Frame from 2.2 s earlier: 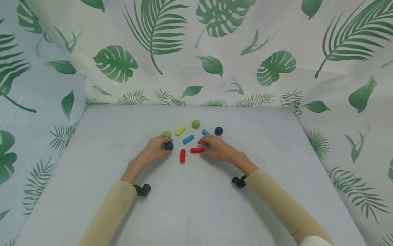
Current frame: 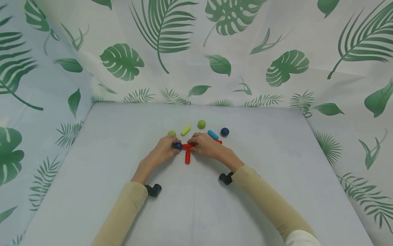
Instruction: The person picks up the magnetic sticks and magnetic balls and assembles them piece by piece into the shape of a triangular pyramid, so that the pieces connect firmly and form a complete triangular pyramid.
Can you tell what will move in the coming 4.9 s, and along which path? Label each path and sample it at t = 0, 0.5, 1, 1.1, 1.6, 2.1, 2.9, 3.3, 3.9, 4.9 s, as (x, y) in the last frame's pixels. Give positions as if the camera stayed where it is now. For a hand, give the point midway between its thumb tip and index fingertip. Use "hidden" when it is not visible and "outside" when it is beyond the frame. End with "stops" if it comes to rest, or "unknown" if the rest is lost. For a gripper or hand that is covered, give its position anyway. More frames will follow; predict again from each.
dark blue magnetic ball: (225, 132) (225, 132) (225, 132) (225, 132) (225, 132) (225, 132) (224, 133) (222, 136) (215, 143) (199, 150)
right hand: (196, 146) (202, 145) (214, 142) (216, 141) (226, 137) (231, 133) (229, 133) (227, 137) (221, 145) (206, 150)

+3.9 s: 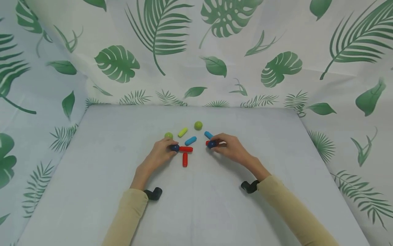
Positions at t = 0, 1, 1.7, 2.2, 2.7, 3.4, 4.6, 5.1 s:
dark blue magnetic ball: (212, 144) (196, 151) (193, 159) (187, 165) (182, 167) stops
red magnetic stick: (186, 149) (186, 149) (185, 152) (182, 154) stops
red magnetic stick: (208, 143) (208, 143) (208, 143) (208, 143) (208, 143) hidden (208, 145) (199, 145)
right hand: (218, 145) (203, 151) (201, 158) (195, 164) (193, 163) (213, 148) (212, 146) (203, 145)

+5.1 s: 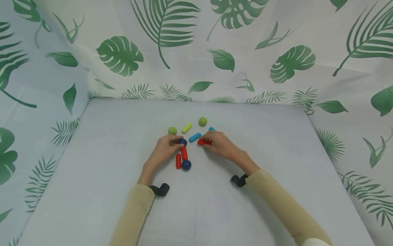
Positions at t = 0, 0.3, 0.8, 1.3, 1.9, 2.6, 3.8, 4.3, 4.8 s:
red magnetic stick: (204, 142) (197, 143) (193, 142) stops
green magnetic ball: (203, 122) (203, 122) (203, 122) (203, 122) (203, 122) (202, 122) (206, 133) (205, 140) (204, 141)
right hand: (208, 143) (201, 143) (197, 143) (202, 139) (210, 126) (208, 121) (211, 133) (210, 140) (210, 141)

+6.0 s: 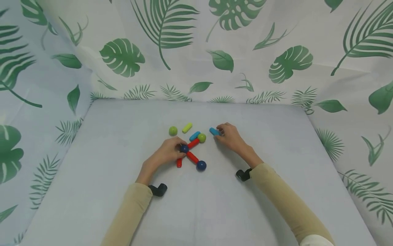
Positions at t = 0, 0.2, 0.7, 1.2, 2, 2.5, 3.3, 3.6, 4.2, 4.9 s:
dark blue magnetic ball: (184, 148) (184, 149) (185, 150) (189, 151) (191, 150) stops
dark blue magnetic ball: (201, 165) (203, 164) (208, 159) (211, 156) (213, 150) stops
red magnetic stick: (192, 157) (193, 158) (197, 155) (200, 154) (202, 150) (203, 151) stops
red magnetic stick: (179, 163) (179, 163) (179, 163) (179, 163) hidden hidden (177, 160) (176, 154) (195, 137) (208, 139)
light blue magnetic stick: (215, 132) (215, 132) (213, 137) (208, 139) stops
left hand: (193, 150) (193, 150) (195, 152) (198, 152) (200, 151) (199, 150) (185, 155) (186, 149) (205, 138) (218, 140)
right hand: (223, 132) (222, 132) (221, 137) (216, 139) (213, 141) (215, 145) (217, 147) stops

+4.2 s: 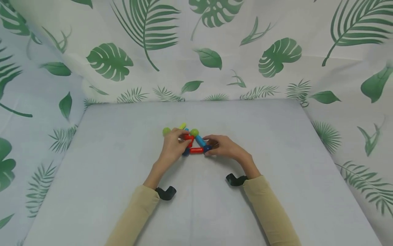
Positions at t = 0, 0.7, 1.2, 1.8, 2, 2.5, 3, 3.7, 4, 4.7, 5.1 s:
red magnetic stick: (187, 137) (201, 138) (203, 142) stops
light blue magnetic stick: (186, 130) hidden hidden (186, 132) (186, 132) (186, 133) (190, 132) (195, 134) stops
left hand: (197, 137) (210, 139) (207, 135) (193, 131) (193, 132) (192, 132) (199, 133) (203, 134) (202, 134) (190, 127) (190, 127)

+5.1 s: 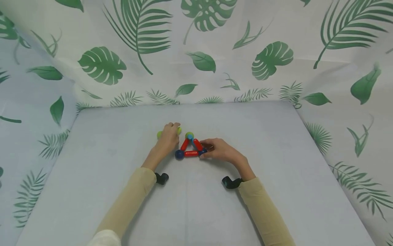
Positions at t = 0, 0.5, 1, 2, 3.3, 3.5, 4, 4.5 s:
green magnetic ball: (160, 135) (160, 135) (160, 135) hidden (165, 137) (169, 136) (179, 134) (190, 138)
yellow-green magnetic stick: (179, 131) (179, 137) (183, 144) stops
left hand: (185, 130) (187, 137) (191, 143) (178, 136) (174, 136) (179, 135) (190, 135) (200, 138)

